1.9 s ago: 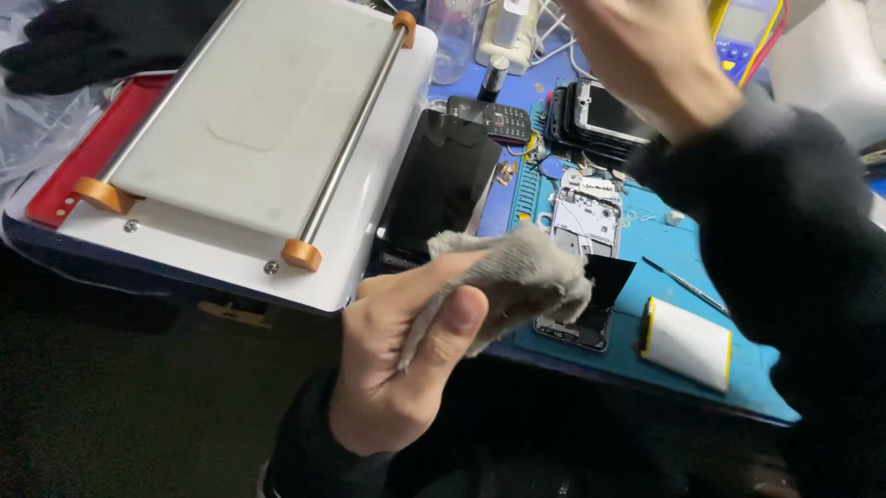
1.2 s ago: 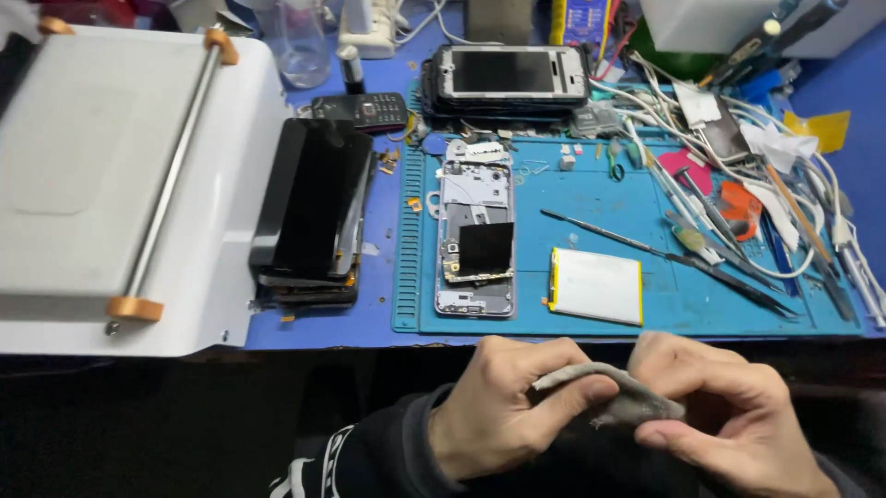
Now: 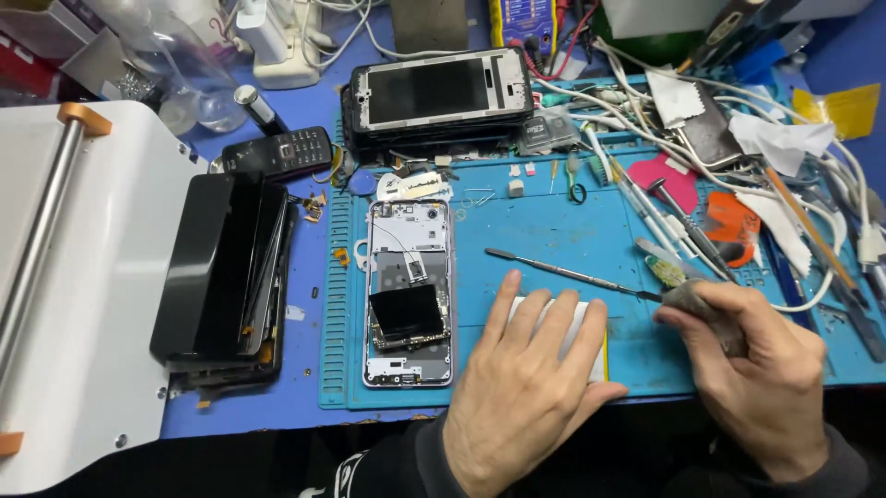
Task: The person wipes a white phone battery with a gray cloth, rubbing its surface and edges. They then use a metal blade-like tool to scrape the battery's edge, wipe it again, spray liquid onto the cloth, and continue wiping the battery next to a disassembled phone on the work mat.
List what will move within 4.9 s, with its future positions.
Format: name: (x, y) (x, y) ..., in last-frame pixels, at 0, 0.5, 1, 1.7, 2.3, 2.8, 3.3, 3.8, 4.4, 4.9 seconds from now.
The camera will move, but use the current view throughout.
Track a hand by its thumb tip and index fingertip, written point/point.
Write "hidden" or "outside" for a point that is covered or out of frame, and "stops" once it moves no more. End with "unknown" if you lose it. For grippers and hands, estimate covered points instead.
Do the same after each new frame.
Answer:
gray cloth: (703, 311) (669, 317) (614, 322) (597, 342) (590, 336) (598, 341) (597, 339) (588, 337) (598, 333) (602, 333)
left hand: (615, 394)/(599, 304) (606, 385)/(591, 304) (562, 382)/(568, 351) (554, 396)/(563, 364) (560, 400)/(565, 364) (555, 401)/(566, 366) (562, 401)/(573, 368) (564, 398)/(572, 366) (569, 405)/(578, 367) (571, 401)/(586, 364)
right hand: (674, 312)/(690, 289) (663, 322)/(671, 308) (630, 332)/(607, 320) (633, 351)/(590, 337) (620, 337)/(589, 335) (628, 349)/(591, 339) (637, 367)/(592, 342) (626, 356)/(584, 338) (624, 338)/(587, 330) (636, 340)/(595, 326)

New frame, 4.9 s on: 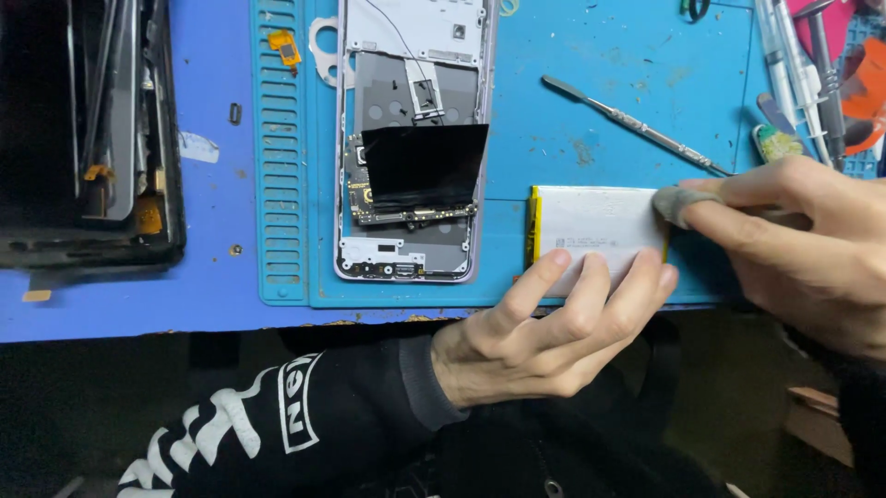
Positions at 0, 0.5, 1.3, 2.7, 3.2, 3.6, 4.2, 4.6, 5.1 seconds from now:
gray cloth: (680, 206) (656, 200) (633, 200) (629, 197) (630, 208) (654, 216) (659, 225) (620, 213) (634, 225)
left hand: (622, 304)/(665, 262) (627, 304)/(669, 262) (612, 302)/(664, 261) (613, 305)/(652, 265) (618, 321)/(634, 300) (609, 320)/(623, 304) (609, 320)/(635, 301) stops
right hand: (724, 222)/(679, 199) (703, 215)/(662, 197) (695, 225)/(647, 198) (687, 215)/(643, 191) (701, 224)/(650, 202) (699, 233)/(655, 216) (707, 246)/(657, 221) (696, 246)/(642, 216) (699, 264)/(658, 235)

